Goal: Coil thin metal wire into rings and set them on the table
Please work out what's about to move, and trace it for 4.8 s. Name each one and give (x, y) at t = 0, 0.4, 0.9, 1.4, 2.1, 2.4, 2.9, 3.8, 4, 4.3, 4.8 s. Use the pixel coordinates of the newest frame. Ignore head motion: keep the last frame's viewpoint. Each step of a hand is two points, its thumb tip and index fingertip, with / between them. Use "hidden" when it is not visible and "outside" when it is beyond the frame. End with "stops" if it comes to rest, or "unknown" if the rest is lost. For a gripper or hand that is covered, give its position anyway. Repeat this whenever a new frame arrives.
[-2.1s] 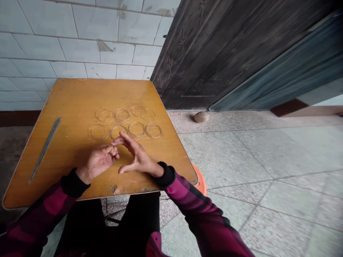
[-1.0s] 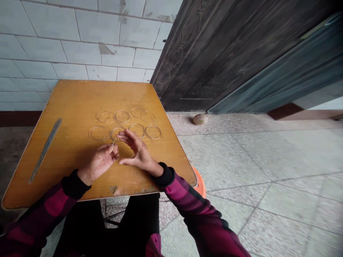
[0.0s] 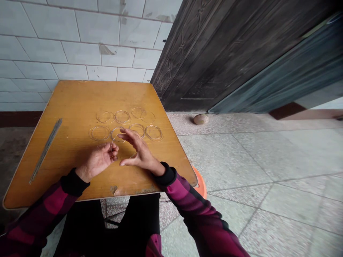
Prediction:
thin metal wire ring: (124, 148) (125, 148) (126, 150) (126, 150) (123, 148) (124, 151) (124, 151) (124, 152) (125, 154) (126, 152) (115, 144)
left hand: (110, 146)/(113, 147) (113, 153)/(115, 151) (113, 148)/(113, 150) (115, 151)/(116, 151) (112, 148)/(112, 150) (114, 149)/(114, 151) (114, 149)/(113, 151) (113, 149)/(113, 152) (114, 150)/(114, 153) (113, 147)/(116, 149) (104, 140)/(103, 140)
right hand: (120, 168)/(123, 129) (120, 166)/(125, 129) (119, 164)/(123, 133) (118, 162)/(121, 136) (120, 176)/(121, 133) (121, 175)/(119, 135) (126, 176)/(119, 135) (127, 144)/(120, 141) (125, 142)/(122, 144) (125, 141)/(124, 145) (127, 139)/(126, 133)

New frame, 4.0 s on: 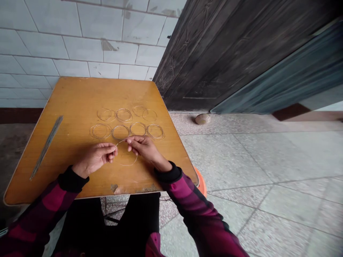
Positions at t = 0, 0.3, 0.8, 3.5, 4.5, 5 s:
thin metal wire ring: (127, 152) (127, 151) (117, 142) (114, 158) stops
thin metal wire ring: hidden hidden hidden hidden (120, 140) (112, 140)
left hand: (116, 148)/(115, 152) (115, 145)/(117, 147) (105, 138)/(104, 138) (58, 144)/(56, 142) (119, 132)/(116, 131) (97, 119)/(95, 123)
right hand: (127, 141)/(123, 142) (127, 139)/(126, 143) (129, 137)/(127, 131) (147, 126)/(145, 124) (126, 152)/(119, 146) (133, 167)/(126, 162)

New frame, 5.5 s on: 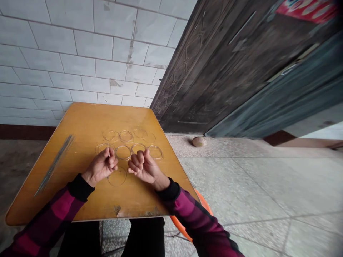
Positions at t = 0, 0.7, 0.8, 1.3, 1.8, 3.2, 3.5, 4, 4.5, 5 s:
thin metal wire ring: (123, 159) (127, 158) (128, 159) (127, 175) (127, 181) (122, 170) (123, 170) (120, 171) stops
left hand: (110, 149)/(112, 154) (119, 158)/(118, 167) (121, 160)/(119, 169) (124, 172)/(121, 180) (126, 174)/(125, 179) (117, 150)/(129, 163) (118, 151)/(130, 165) (119, 151)/(128, 168) (120, 152)/(126, 168) (122, 152)/(127, 164)
right hand: (147, 148)/(142, 162) (135, 160)/(136, 170) (134, 162)/(137, 171) (127, 175)/(135, 181) (127, 175)/(128, 180) (129, 162)/(126, 164) (131, 161)/(127, 164) (128, 164)/(126, 166) stops

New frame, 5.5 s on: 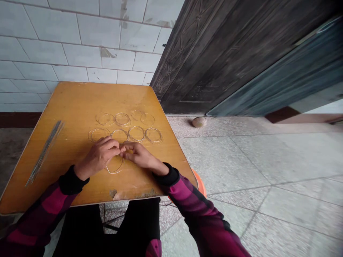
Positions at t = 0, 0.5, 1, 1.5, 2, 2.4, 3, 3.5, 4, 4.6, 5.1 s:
thin metal wire ring: (115, 161) (117, 161) (117, 154) (117, 153) (121, 144) (115, 148) (119, 148) (120, 149) (119, 161) (123, 154) (124, 153)
left hand: (118, 151)/(119, 155) (120, 154)/(124, 155) (126, 167)/(125, 136) (126, 167)/(124, 137) (113, 140)/(113, 137) (113, 139)/(113, 141) (109, 144)/(111, 143) (110, 141)/(112, 143) (119, 155)/(123, 157) (114, 150)/(114, 156) (117, 150)/(116, 152)
right hand: (120, 154)/(120, 156) (123, 157)/(122, 158) (125, 146)/(123, 147) (127, 146)/(124, 148) (129, 143)/(129, 149) (123, 147)/(124, 152) (128, 144)/(128, 147) (128, 147)/(127, 150) (123, 158)/(121, 159) (119, 155)/(119, 141) (113, 160)/(118, 138)

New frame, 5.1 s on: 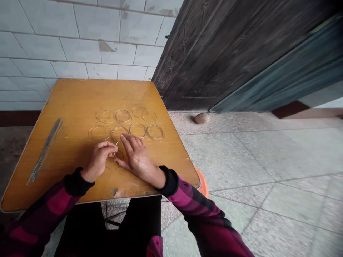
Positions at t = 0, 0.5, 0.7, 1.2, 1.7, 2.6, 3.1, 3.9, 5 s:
right hand: (114, 158)/(118, 136) (116, 158)/(119, 136) (116, 158)/(119, 136) (117, 157)/(119, 132) (117, 158)/(117, 133) (118, 156)/(119, 133) (119, 162)/(121, 129) (135, 154)/(121, 132) (125, 143)/(122, 142)

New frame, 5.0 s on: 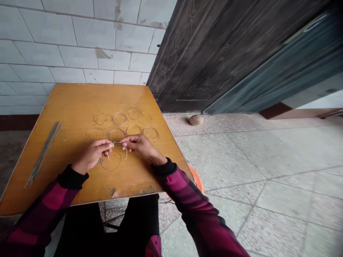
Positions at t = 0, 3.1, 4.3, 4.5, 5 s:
thin metal wire ring: (117, 151) (111, 161) stops
thin straight metal wire: hidden hidden (115, 145) (112, 142) (122, 157)
right hand: (122, 144)/(120, 143) (128, 140)/(127, 142) (124, 159)/(114, 157) (133, 156)/(126, 156) (156, 138)/(145, 158)

